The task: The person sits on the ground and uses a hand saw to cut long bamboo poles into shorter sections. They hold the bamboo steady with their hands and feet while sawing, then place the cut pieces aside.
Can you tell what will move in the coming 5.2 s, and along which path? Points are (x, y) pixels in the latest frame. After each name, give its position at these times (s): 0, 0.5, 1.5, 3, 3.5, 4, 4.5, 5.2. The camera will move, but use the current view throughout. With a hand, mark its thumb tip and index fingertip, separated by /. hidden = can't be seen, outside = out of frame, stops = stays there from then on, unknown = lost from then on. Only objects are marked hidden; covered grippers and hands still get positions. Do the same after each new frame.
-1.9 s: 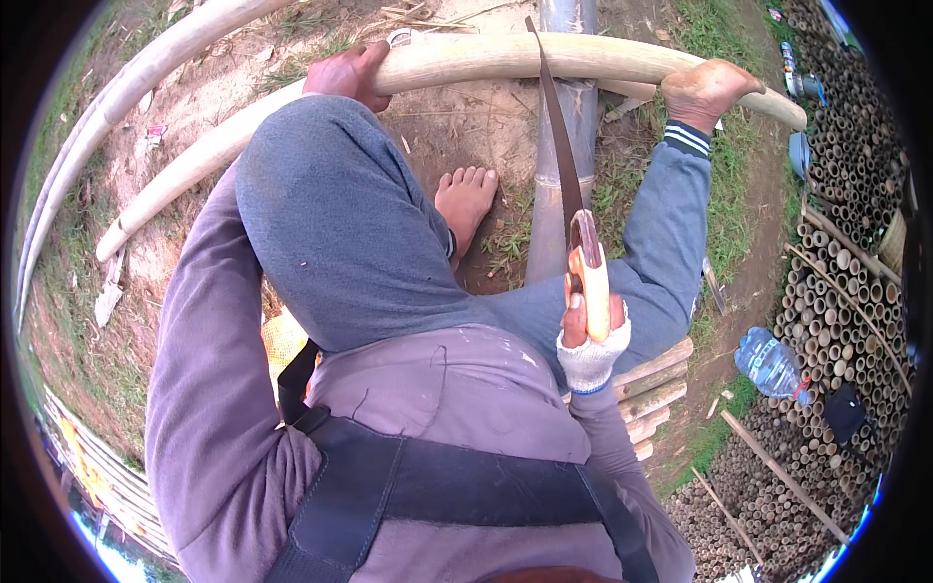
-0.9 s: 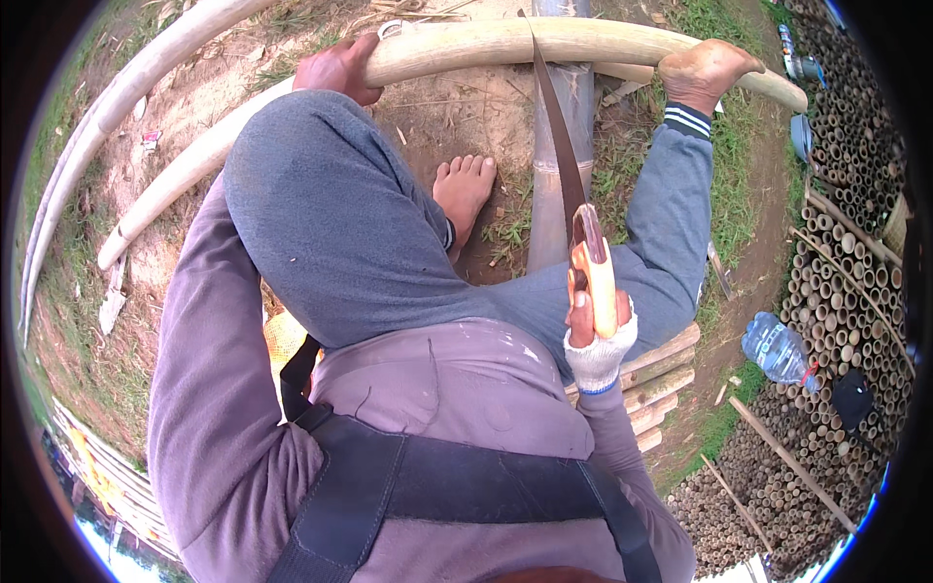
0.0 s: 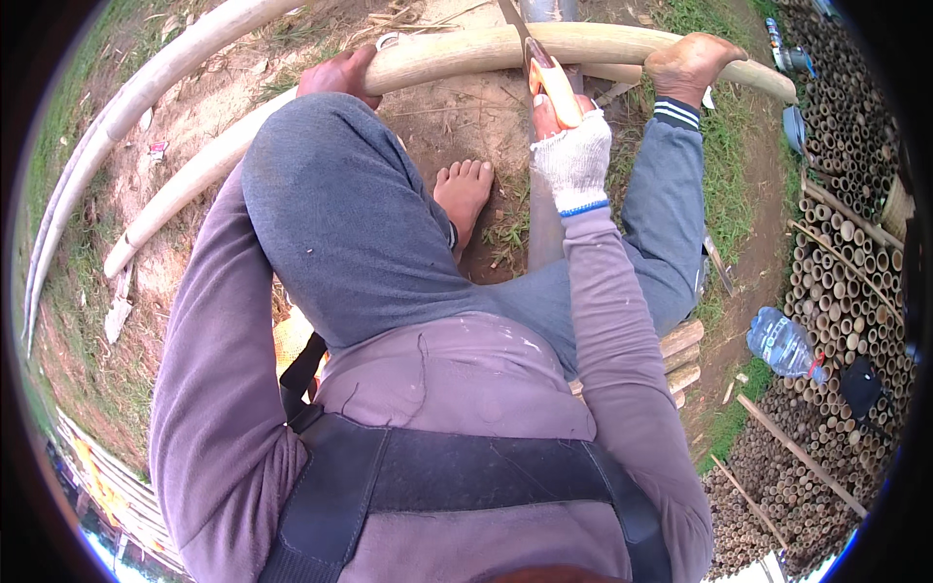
hand saw with orange handle: (535, 58) (540, 48) (546, 88) (564, 204) (563, 225) (555, 209) (548, 172) (553, 139)
left hand: (374, 95)/(371, 62) (378, 93)/(378, 54) (373, 98)/(374, 56) (371, 99)/(366, 59) (370, 98)/(368, 52) (365, 100)/(359, 55) (364, 102)/(358, 52) (366, 95)/(359, 42)
right hand: (538, 105)/(557, 112) (539, 88)/(556, 97) (546, 139)/(564, 141) (566, 277)/(579, 284) (561, 301)/(577, 290) (559, 283)/(574, 279) (552, 241)/(570, 251) (553, 202)/(569, 201)

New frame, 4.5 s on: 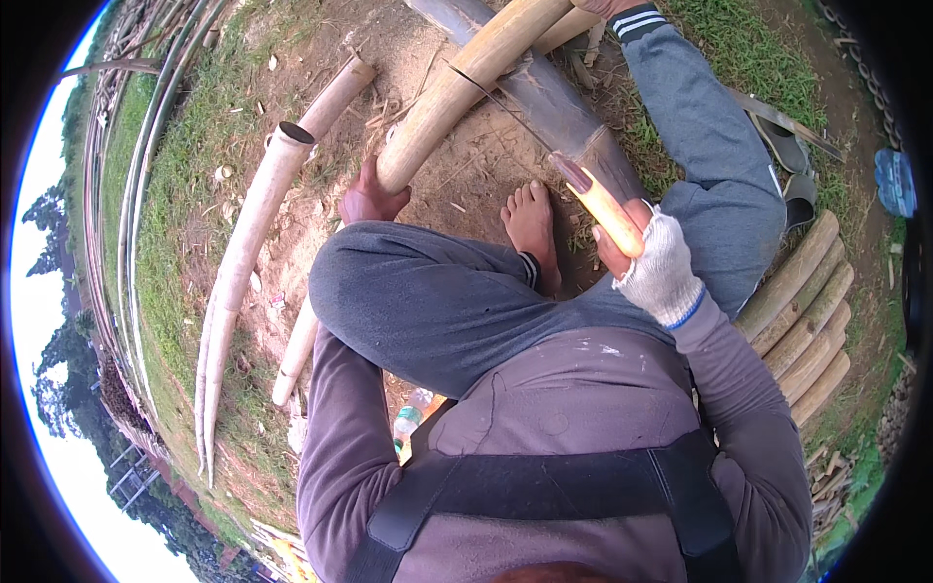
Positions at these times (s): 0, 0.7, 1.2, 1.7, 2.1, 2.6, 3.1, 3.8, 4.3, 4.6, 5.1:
hand saw with orange handle: (563, 166) (544, 135) (574, 153) (558, 156) (529, 125) (519, 103) (810, 231) (749, 236) stops
long bamboo pole: (372, 197) (366, 198) (365, 201) (364, 198) (368, 191) (381, 196) (429, 122) (517, 173) stops
short bamboo section: hidden (567, 6) (567, 6) (567, 6) (567, 6) (567, 6) (567, 6) (735, 12) (827, 190) (822, 372) (784, 414)
left hand: (406, 194)/(374, 160) (402, 189)/(367, 154) (399, 192)/(365, 159) (398, 192)/(364, 157) (399, 191)/(365, 155) (412, 201)/(380, 164) (465, 130)/(434, 90) (612, 42)/(575, 64) (686, 235)/(653, 168) (595, 130)/(617, 74) (441, 57)/(426, 32)
right hand: (597, 229)/(619, 229) (573, 194)/(591, 182) (611, 219)/(632, 215) (586, 224)/(609, 217) (556, 182)/(583, 176) (559, 174)/(587, 169) (789, 268)/(792, 275) (687, 67)/(665, 73) (793, 127)/(751, 106) (795, 353)/(797, 362) (700, 460)/(710, 472)

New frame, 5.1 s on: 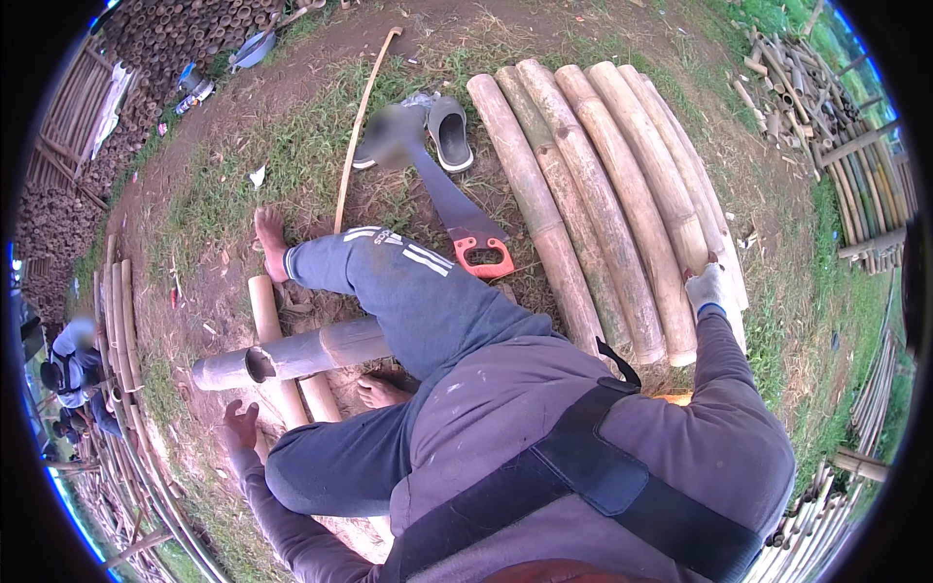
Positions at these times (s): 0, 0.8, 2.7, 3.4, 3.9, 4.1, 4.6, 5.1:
long bamboo pole: (324, 405) (302, 467) (242, 361) (232, 341) (231, 356) (231, 372) (225, 365) (228, 359)
short bamboo section: (656, 163) (566, 129) stops
thin bamboo measuring stick: (359, 124) (359, 124) (350, 146) (236, 272) (228, 321) (228, 341) (217, 310) (211, 258)
left hand: (254, 405)/(238, 400) (337, 485)/(311, 491) (301, 457)/(274, 469) (294, 454)/(268, 465) (297, 453)/(270, 462) (294, 448)/(271, 461) (295, 451)/(271, 462) (299, 454)/(274, 465)
right hand: (689, 274)/(709, 259) (367, 279)/(347, 259) (355, 193)/(358, 187) (273, 325)/(271, 306) (276, 393)/(273, 372) (273, 392)/(270, 373) (254, 347)/(253, 334) (240, 285)/(240, 275)

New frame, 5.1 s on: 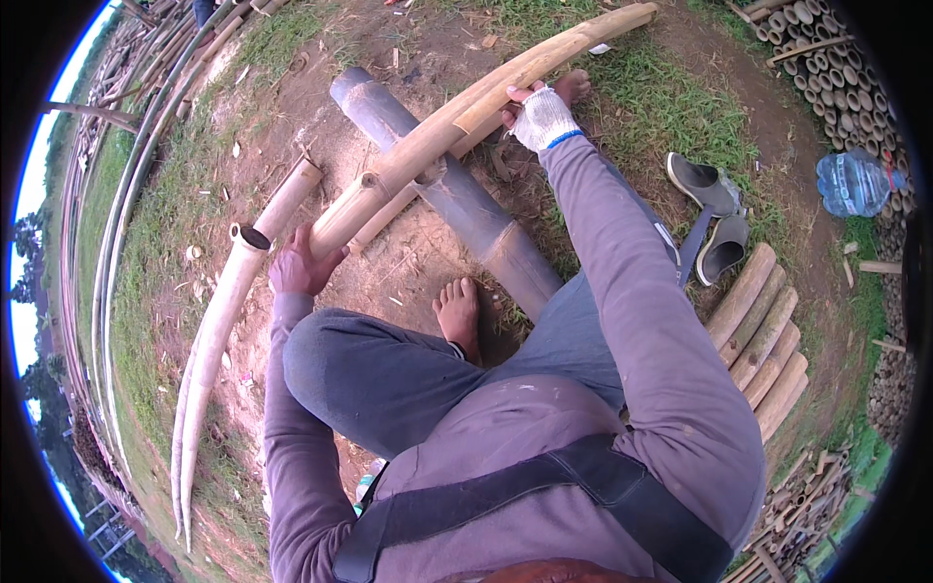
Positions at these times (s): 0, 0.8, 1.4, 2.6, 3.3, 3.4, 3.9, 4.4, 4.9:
hand saw with orange handle: (692, 245) (692, 245) (692, 245) (678, 282) (735, 331) (617, 377) (289, 520) (338, 351) (358, 312)
long bamboo pole: (440, 134) (408, 149) (428, 146) (379, 210) (413, 184) (412, 197) (434, 147) stops
thin bamboo measuring stick: (551, 55) (683, 114) (701, 147) stops
left hand: (347, 252)/(309, 225) (328, 274)/(297, 238) (341, 254)/(311, 219) (292, 263)/(291, 251) (311, 228)/(290, 214) (308, 228)/(286, 209) (363, 182)/(336, 171) (387, 163)/(364, 184) (396, 161)/(375, 182)
right hand: (507, 89)/(514, 81) (650, 128)/(656, 129) (532, 82)/(588, 71) (633, 252)/(638, 238) (716, 341)/(729, 323) (677, 316)/(687, 293) (484, 256)/(485, 229) (489, 257)/(489, 219) (509, 252)/(505, 224)

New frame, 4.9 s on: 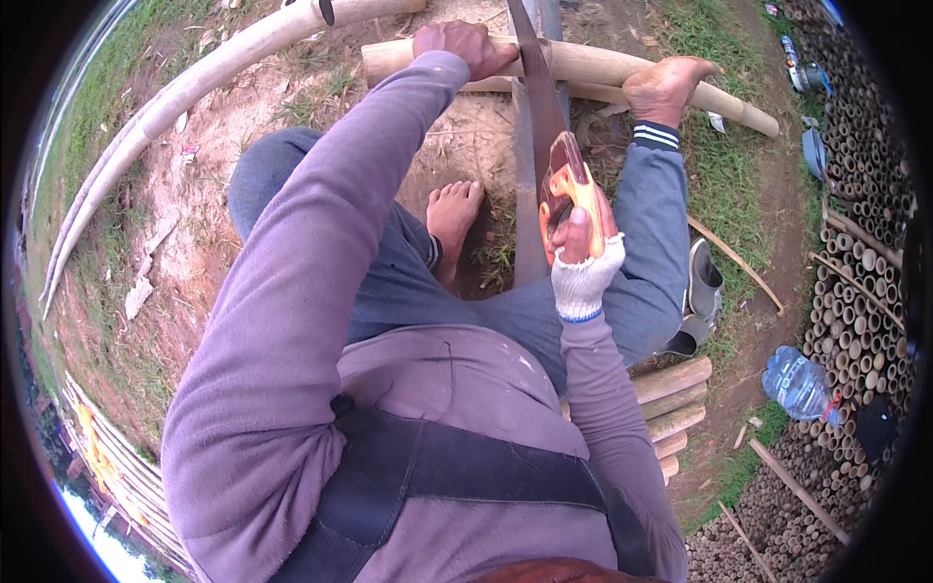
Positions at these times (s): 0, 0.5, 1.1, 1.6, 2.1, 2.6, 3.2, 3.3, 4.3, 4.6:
hand saw with orange handle: (554, 138) (548, 184) (555, 81) (547, 198) (548, 185) (547, 167) (548, 181) (558, 192) (550, 165) (529, 51)
long bamboo pole: (580, 63) (554, 58) (602, 68) (551, 54) (540, 54) (554, 55) (549, 55) (554, 55) (551, 55) (566, 56)
left hand: (515, 49)/(471, 50) (496, 49)/(453, 53) (431, 72)/(437, 42) (418, 78)/(424, 53) (418, 72)/(424, 52) (420, 73)/(425, 52) (419, 81)/(424, 54) (426, 80)/(432, 54) (421, 81)/(426, 54) (426, 75)/(432, 51)
right hand: (577, 202)/(582, 177) (580, 252)/(581, 222) (550, 138)/(567, 130) (562, 279)/(566, 286) (560, 277)/(567, 279) (563, 251)/(571, 256) (567, 270)/(572, 269) (574, 285)/(578, 288) (570, 251)/(579, 251) (549, 98)/(559, 97)

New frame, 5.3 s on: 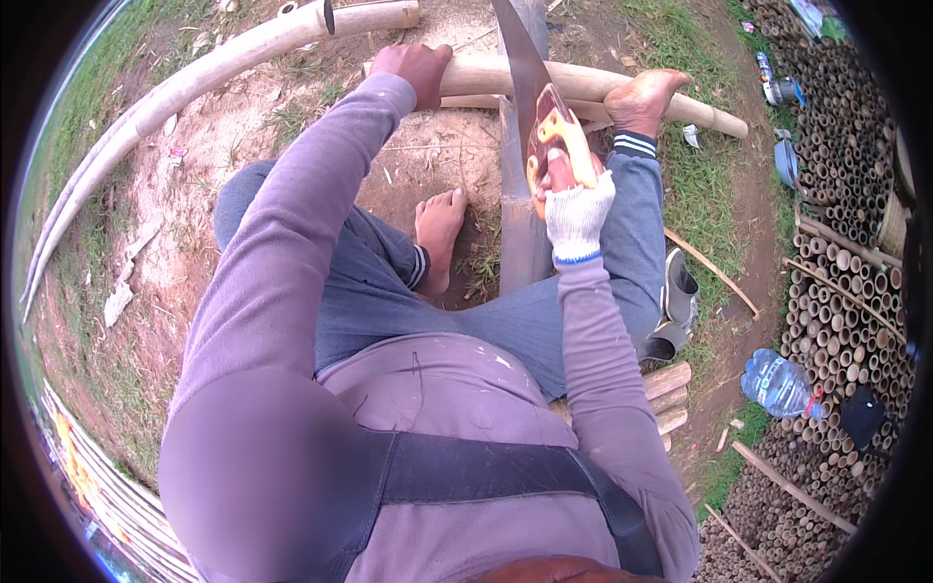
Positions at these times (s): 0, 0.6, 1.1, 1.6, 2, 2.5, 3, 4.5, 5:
hand saw with orange handle: (541, 95) (531, 128) (541, 93) (523, 73) (538, 128) (517, 67) (540, 117) (547, 213) (538, 178)
long bamboo pole: (576, 82) (555, 76) (575, 83) (562, 77) (564, 83) (560, 79) (556, 82) stops
left hand: (433, 88)/(439, 62) (411, 93)/(418, 68) (433, 91)/(441, 64) (419, 98)/(426, 71) (432, 101)/(437, 76) (417, 96)/(420, 71) (421, 101)/(421, 72) (410, 105)/(409, 67) (411, 106)/(409, 70)
right hand: (551, 155)/(556, 156) (544, 198)/(551, 198) (547, 153)/(556, 154) (531, 119)/(539, 120) (547, 191)/(555, 194) (546, 93)/(547, 99) (563, 175)/(565, 173) (557, 288)/(561, 275) (545, 252)/(550, 244)

